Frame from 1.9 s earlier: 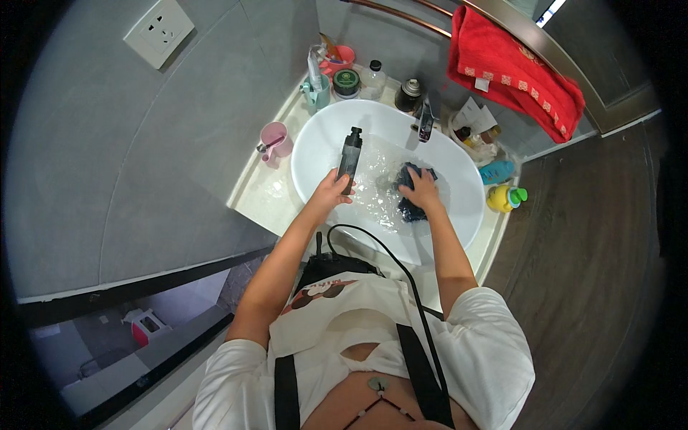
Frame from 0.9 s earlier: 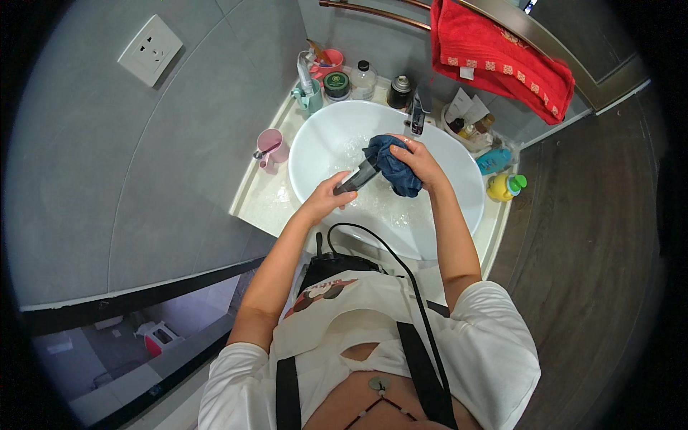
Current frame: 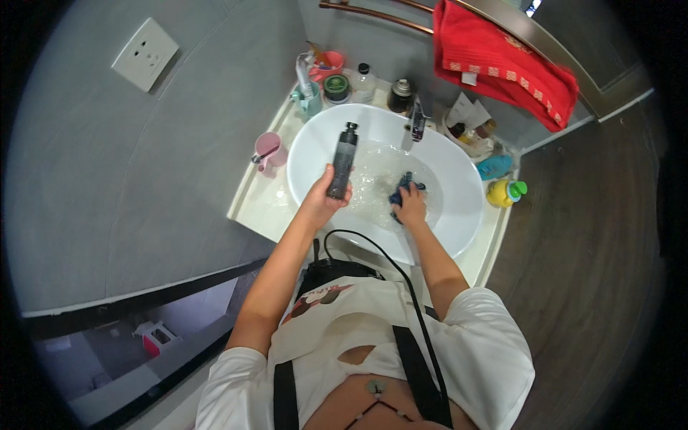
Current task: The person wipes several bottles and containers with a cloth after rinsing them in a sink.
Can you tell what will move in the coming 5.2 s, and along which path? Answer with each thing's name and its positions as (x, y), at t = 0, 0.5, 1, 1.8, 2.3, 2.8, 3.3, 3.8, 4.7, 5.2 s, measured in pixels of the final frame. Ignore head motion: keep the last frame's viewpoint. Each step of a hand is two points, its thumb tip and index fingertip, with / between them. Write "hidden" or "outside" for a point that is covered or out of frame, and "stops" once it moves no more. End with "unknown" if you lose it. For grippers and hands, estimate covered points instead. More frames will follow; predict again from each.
dark pump bottle with white label: (343, 161) (341, 149) (346, 138) (357, 155) (350, 154) (344, 149) (342, 144) (346, 147) (338, 144) (339, 144)
blue cloth: (403, 193) (400, 178) (351, 150) (390, 163) (379, 157) (367, 178) (401, 194) (373, 177) hidden hidden
left hand: (326, 164)/(352, 168) (323, 153)/(348, 153) (330, 152)/(353, 157) (342, 151)/(362, 157) (333, 148)/(355, 155) (323, 142)/(347, 145) (322, 136)/(346, 139) (327, 139)/(344, 138) (321, 138)/(338, 138) (324, 139)/(335, 137)
right hand: (395, 206)/(401, 189) (397, 171)/(400, 160) (346, 166)/(345, 150) (396, 135)/(383, 136) (378, 140)/(376, 127) (369, 190)/(365, 176) (397, 191)/(397, 178) (371, 189)/(365, 167) unknown

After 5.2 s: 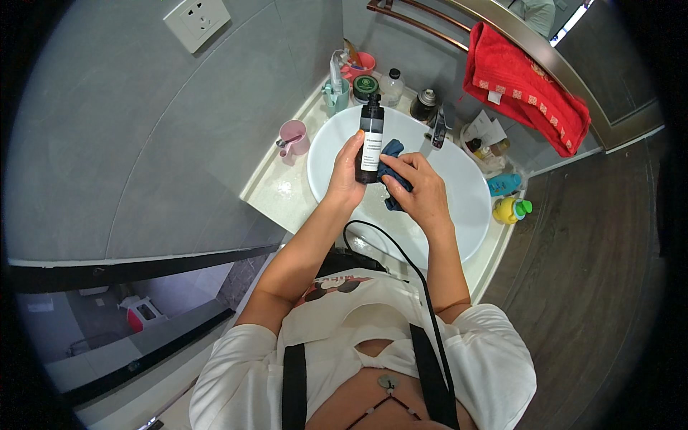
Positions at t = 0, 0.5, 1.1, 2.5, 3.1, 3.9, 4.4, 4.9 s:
dark pump bottle with white label: (370, 140) (372, 139) (373, 140) (374, 143) (374, 143) (371, 126) (358, 144) (354, 148)
blue cloth: hidden (395, 172) (396, 172) (396, 175) (396, 175) (373, 164) (410, 200) (403, 210)
left hand: (357, 132)/(367, 133) (359, 131)/(368, 133) (361, 134)/(370, 133) (359, 135)/(370, 134) (357, 135)/(373, 137) (351, 135)/(372, 139) (339, 134)/(365, 139) (352, 140)/(355, 134)

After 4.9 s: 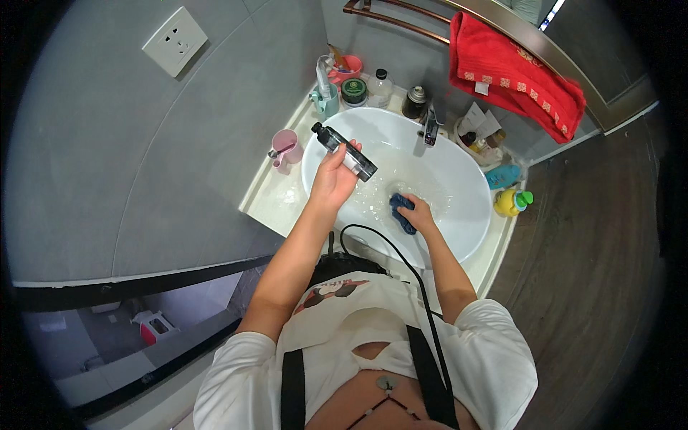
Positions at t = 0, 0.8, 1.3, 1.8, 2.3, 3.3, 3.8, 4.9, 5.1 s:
dark pump bottle with white label: (345, 153) (373, 165) (407, 189) (470, 170) (491, 147) (485, 147) (489, 153) stops
blue cloth: (402, 211) (394, 203) (396, 197) stops
left hand: (342, 145)/(345, 139) (381, 181)/(374, 157) (399, 203)/(401, 177) (400, 201)/(399, 170) (393, 199)/(391, 178) (387, 199)/(386, 180) (373, 196)/(372, 179) (347, 184)/(343, 170) (345, 185)/(340, 172)
right hand: (401, 210)/(402, 197) (400, 213)/(396, 200) (413, 194)/(416, 180) (474, 170)/(482, 163) (492, 144)/(500, 140) (483, 146)/(493, 140) (469, 165)/(475, 160) (419, 107)/(419, 89) (413, 115)/(419, 92)

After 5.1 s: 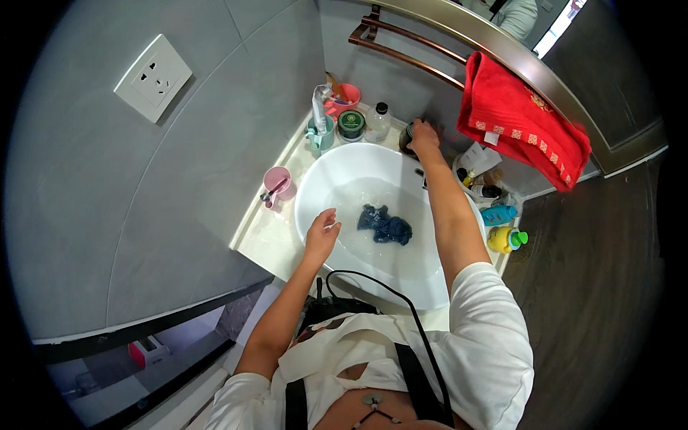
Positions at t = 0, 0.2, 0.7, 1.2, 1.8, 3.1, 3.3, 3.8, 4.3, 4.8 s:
blue cloth: (385, 225) (385, 225) (385, 225) (385, 225) (378, 227) (387, 199) (388, 198) (394, 210) (387, 227) (400, 229)
black spray can with silver top: (409, 139) (409, 140) (410, 139) (378, 210) (339, 212) (352, 200) (358, 206) (367, 201) (360, 207) (353, 212)
left hand: (338, 225)/(333, 210) (342, 226)/(337, 211) (346, 223)/(338, 202) (382, 234)/(363, 191) (341, 216)/(331, 195) (365, 205)/(342, 183) (367, 212)/(347, 186) (379, 211)/(354, 182) (372, 221)/(349, 195) (362, 225)/(339, 199)
right hand: (409, 147)/(417, 123) (410, 147)/(418, 126) (417, 150)/(427, 127) (389, 216)/(389, 178) (388, 245)/(386, 228) (387, 185)/(385, 182) (385, 182)/(380, 181) (395, 187)/(379, 187) (388, 209)/(374, 210) (395, 240)/(406, 222)

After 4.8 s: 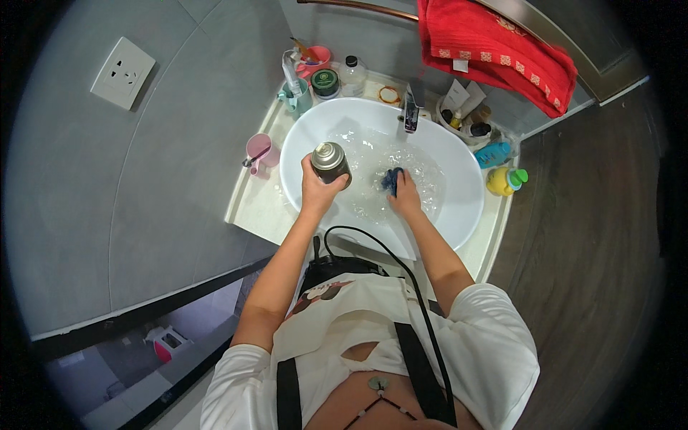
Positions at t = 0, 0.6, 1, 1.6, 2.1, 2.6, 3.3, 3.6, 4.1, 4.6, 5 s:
blue cloth: (392, 181) (373, 161) (368, 164) (375, 172) (378, 175) (363, 169) (366, 168) (377, 159) (383, 201) (398, 201) (398, 201)
black spray can with silver top: (331, 164) (335, 162) (349, 173) (333, 160) (351, 164) (333, 163) (339, 162) (352, 175) (345, 174) (398, 182) (469, 218)
left hand: (344, 176)/(318, 154) (348, 176)/(325, 148) (352, 192)/(342, 154) (349, 170)/(321, 148) (346, 171)/(331, 146) (351, 168)/(329, 142) (355, 178)/(332, 144) (365, 196)/(351, 157) (359, 187)/(341, 148) (396, 203)/(388, 153) (428, 217)/(428, 182)
right hand: (389, 194)/(398, 173) (377, 172)/(375, 141) (376, 165)/(361, 143) (382, 177)/(369, 153) (372, 174)/(367, 142) (368, 179)/(357, 151) (371, 183)/(359, 170) (382, 171)/(370, 153) (391, 205)/(380, 192) (397, 204)/(410, 159) (459, 227)/(484, 206)

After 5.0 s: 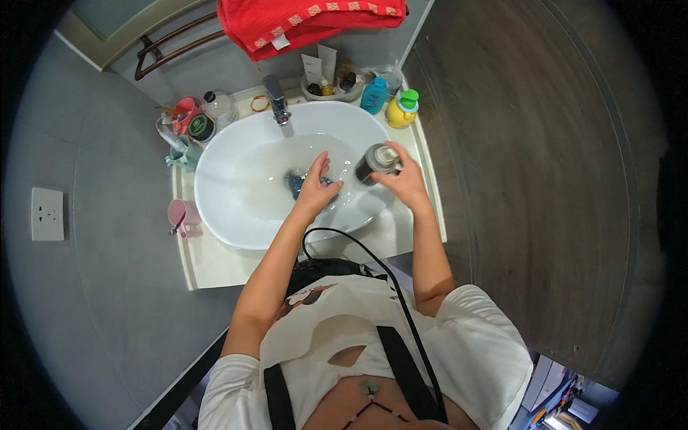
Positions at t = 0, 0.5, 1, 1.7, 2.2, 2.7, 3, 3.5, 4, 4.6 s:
blue cloth: (301, 185) (301, 185) (301, 185) (301, 185) (291, 184) (293, 195) (250, 173) (279, 181) stops
black spray can with silver top: (377, 163) (415, 153) (413, 140) stops
clear bottle with black cap: (219, 107) (219, 107) (219, 107) (219, 107) (219, 107) (219, 107) (219, 107) (219, 107) (223, 110) (254, 145)
left hand: (343, 185)/(328, 155) (316, 180)/(315, 172) (306, 183)/(306, 176) (271, 202)/(271, 194) (236, 224)/(237, 217) (236, 210)/(237, 203) (242, 191)/(243, 184) (229, 200)/(231, 194) (230, 205)/(232, 199) (233, 207)/(234, 201)
right hand: (376, 177)/(390, 144) (409, 156)/(431, 143) (406, 142)/(431, 130) (345, 167)/(342, 158) (303, 203)/(291, 188) (298, 196)/(299, 183) (265, 171)/(272, 163) (277, 173)/(280, 170) (228, 107)/(220, 92) (267, 139)/(264, 123)

